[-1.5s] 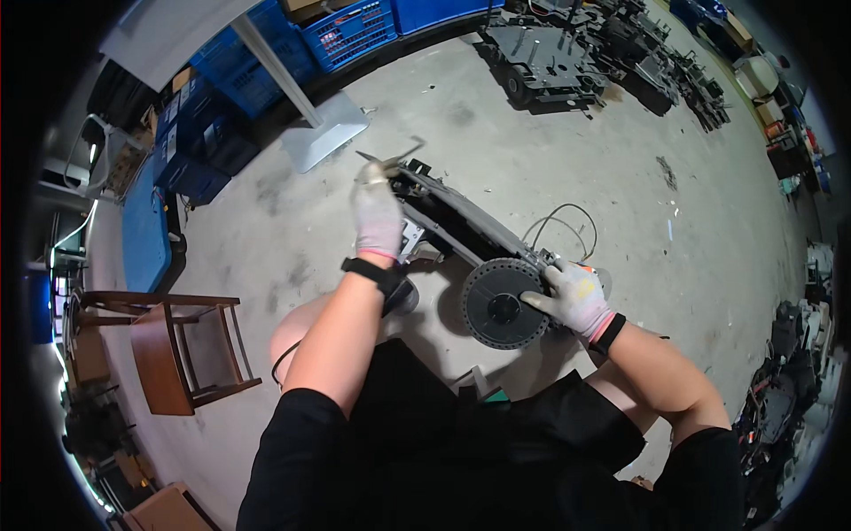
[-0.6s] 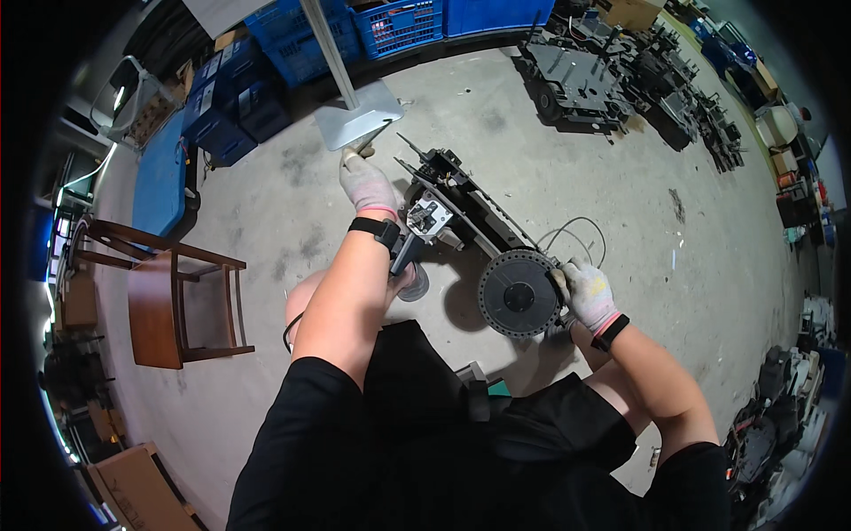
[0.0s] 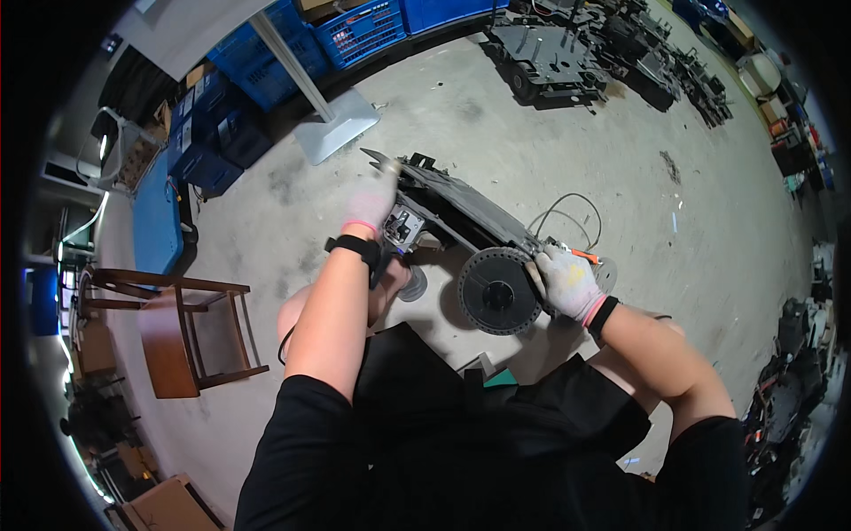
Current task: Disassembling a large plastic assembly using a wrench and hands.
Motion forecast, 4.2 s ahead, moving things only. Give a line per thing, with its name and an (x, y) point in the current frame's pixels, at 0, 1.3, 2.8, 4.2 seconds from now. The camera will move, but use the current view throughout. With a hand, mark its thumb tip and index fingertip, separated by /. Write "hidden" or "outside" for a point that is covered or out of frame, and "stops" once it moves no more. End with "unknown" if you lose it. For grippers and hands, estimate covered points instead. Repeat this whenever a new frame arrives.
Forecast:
gray wheeled robot chassis: (465, 228) (449, 241) (442, 253) (457, 248)
left hand: (395, 166)/(383, 188) (427, 251)/(422, 275) stops
right hand: (531, 268)/(546, 268) (536, 215)/(542, 217) (511, 264)/(523, 262) (560, 223)/(569, 227)

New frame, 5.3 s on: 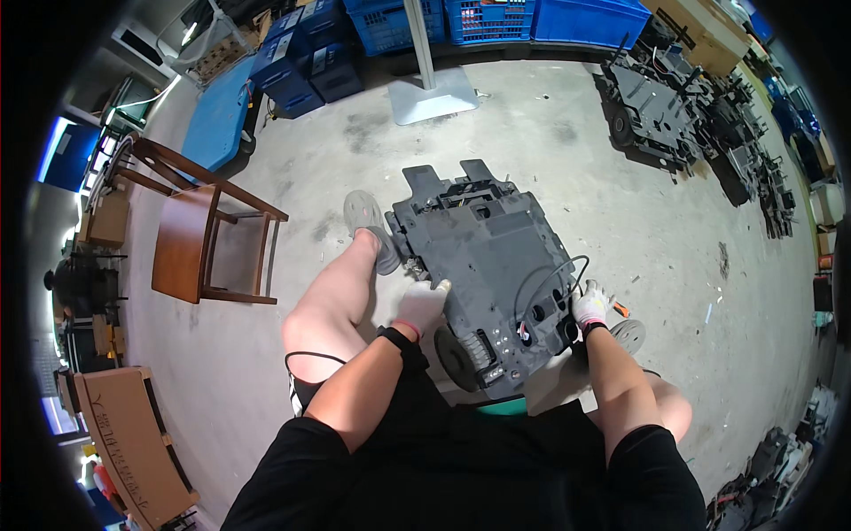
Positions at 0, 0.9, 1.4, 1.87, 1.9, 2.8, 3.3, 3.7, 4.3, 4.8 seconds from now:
gray wheeled robot chassis: (487, 273) (487, 266) (463, 269) (460, 252) (451, 247) (480, 254) (480, 238) (480, 213) (481, 195) (490, 196)
left hand: (450, 282)/(436, 291) (445, 277)/(435, 290) (413, 293)/(395, 302) (395, 267)/(392, 270) (384, 263)/(385, 263) (413, 275)/(402, 277) (412, 284)/(403, 286) (414, 248)/(411, 243) (354, 181)/(364, 173) (361, 171)/(369, 163)
right hand: (576, 286)/(589, 284) (576, 288)/(583, 294) (552, 301)/(564, 299) (539, 296)/(556, 277) (533, 291)/(550, 271) (532, 326)/(568, 298) (529, 305)/(564, 284) (531, 277)/(564, 256) (519, 287)/(553, 252) (485, 288)/(502, 250)

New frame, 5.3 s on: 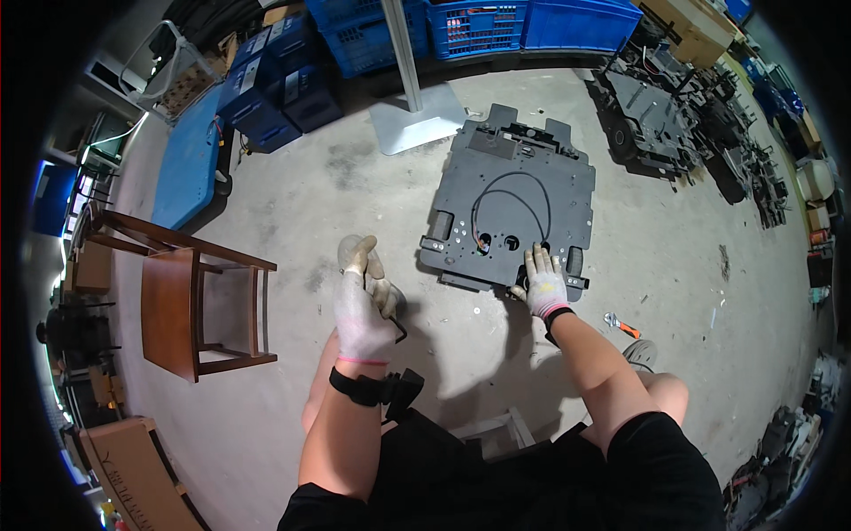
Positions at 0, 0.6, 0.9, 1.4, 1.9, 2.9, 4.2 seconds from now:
gray wheeled robot chassis: (515, 203) (517, 191) (516, 207) (517, 224) stops
black L-shaped hex key: (398, 328) (400, 317) (404, 318) (413, 309) hidden hidden hidden
left hand: (362, 251)/(373, 238) (362, 243)/(374, 231) (367, 244)/(381, 232) (382, 231)/(388, 223) (442, 243)/(475, 251) (459, 252)/(480, 260) (448, 253)/(470, 261)
right hand: (515, 289)/(530, 249) (527, 267)/(533, 231) (512, 290)/(522, 258) (515, 323)/(522, 292) (639, 331)/(645, 308) (610, 331)/(618, 310) (595, 330)/(602, 309)

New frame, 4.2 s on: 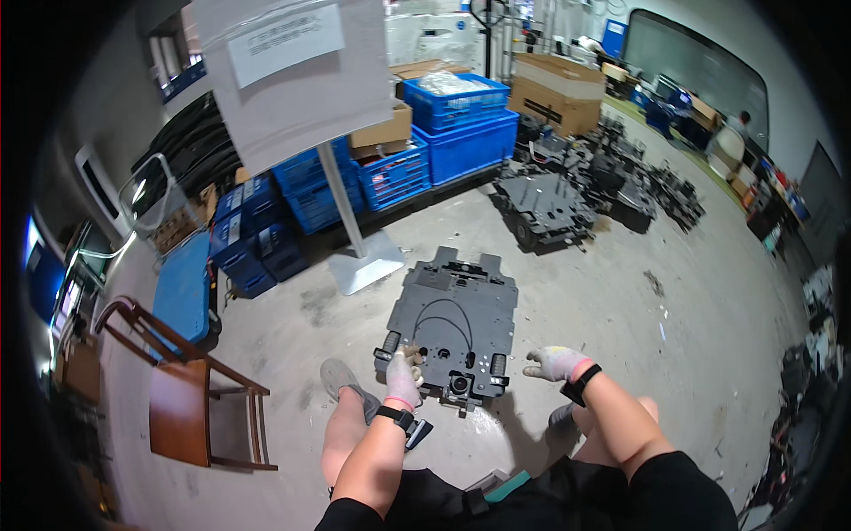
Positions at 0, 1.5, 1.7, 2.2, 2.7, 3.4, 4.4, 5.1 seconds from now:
black L-shaped hex key: hidden hidden hidden hidden hidden (471, 392) hidden (517, 396)
left hand: (401, 347)/(417, 350) (401, 345)/(416, 349) (399, 348)/(415, 352) (400, 345)/(418, 348) (398, 344)/(417, 349) (447, 374)/(461, 379) (497, 374)/(503, 389) (483, 391)/(485, 401)

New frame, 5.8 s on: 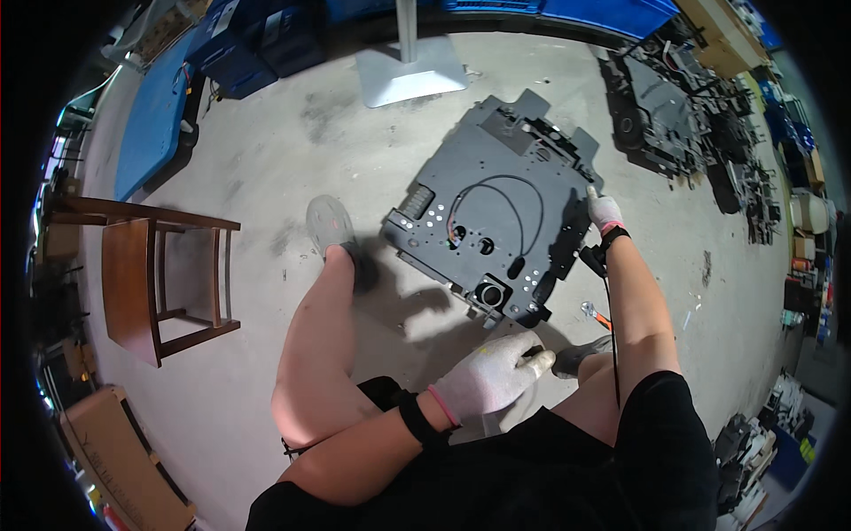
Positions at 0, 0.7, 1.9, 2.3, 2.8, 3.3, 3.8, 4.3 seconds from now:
black L-shaped hex key: hidden hidden hidden hidden (718, 468) (694, 475) hidden hidden
left hand: (546, 359)/(536, 356) (518, 349)/(512, 344) (524, 353)/(516, 350) (557, 321)/(548, 317) (501, 241)/(508, 253) (476, 246)/(485, 263) (500, 252)/(508, 264) (513, 280)/(523, 294)
right hand: (587, 186)/(596, 205) (583, 194)/(589, 194) (581, 193)/(587, 198) (633, 223)/(630, 229) (724, 494)/(724, 489) (717, 481)/(718, 478) (627, 341)/(614, 331) (608, 367)/(608, 358)

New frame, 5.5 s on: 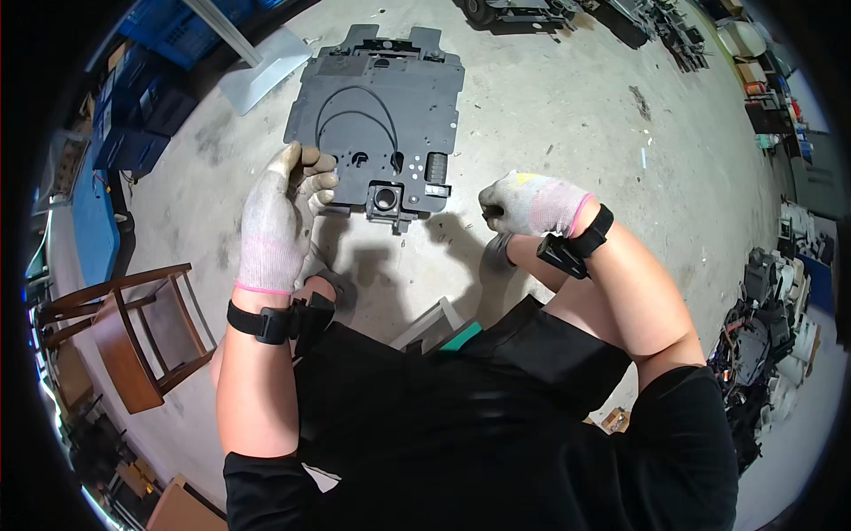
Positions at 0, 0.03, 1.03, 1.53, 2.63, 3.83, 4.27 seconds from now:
left hand: (288, 148)/(314, 154) (289, 148)/(315, 154) (296, 151)/(316, 160) (297, 150)/(321, 155) (294, 149)/(323, 154) (173, 201)/(197, 194) (174, 210)/(194, 204)
right hand: (499, 217)/(500, 213) (500, 217)/(501, 213) (489, 219)/(495, 215) (497, 217)/(502, 213) (488, 215)/(494, 208) (462, 194)/(465, 181) (422, 220)/(398, 191)

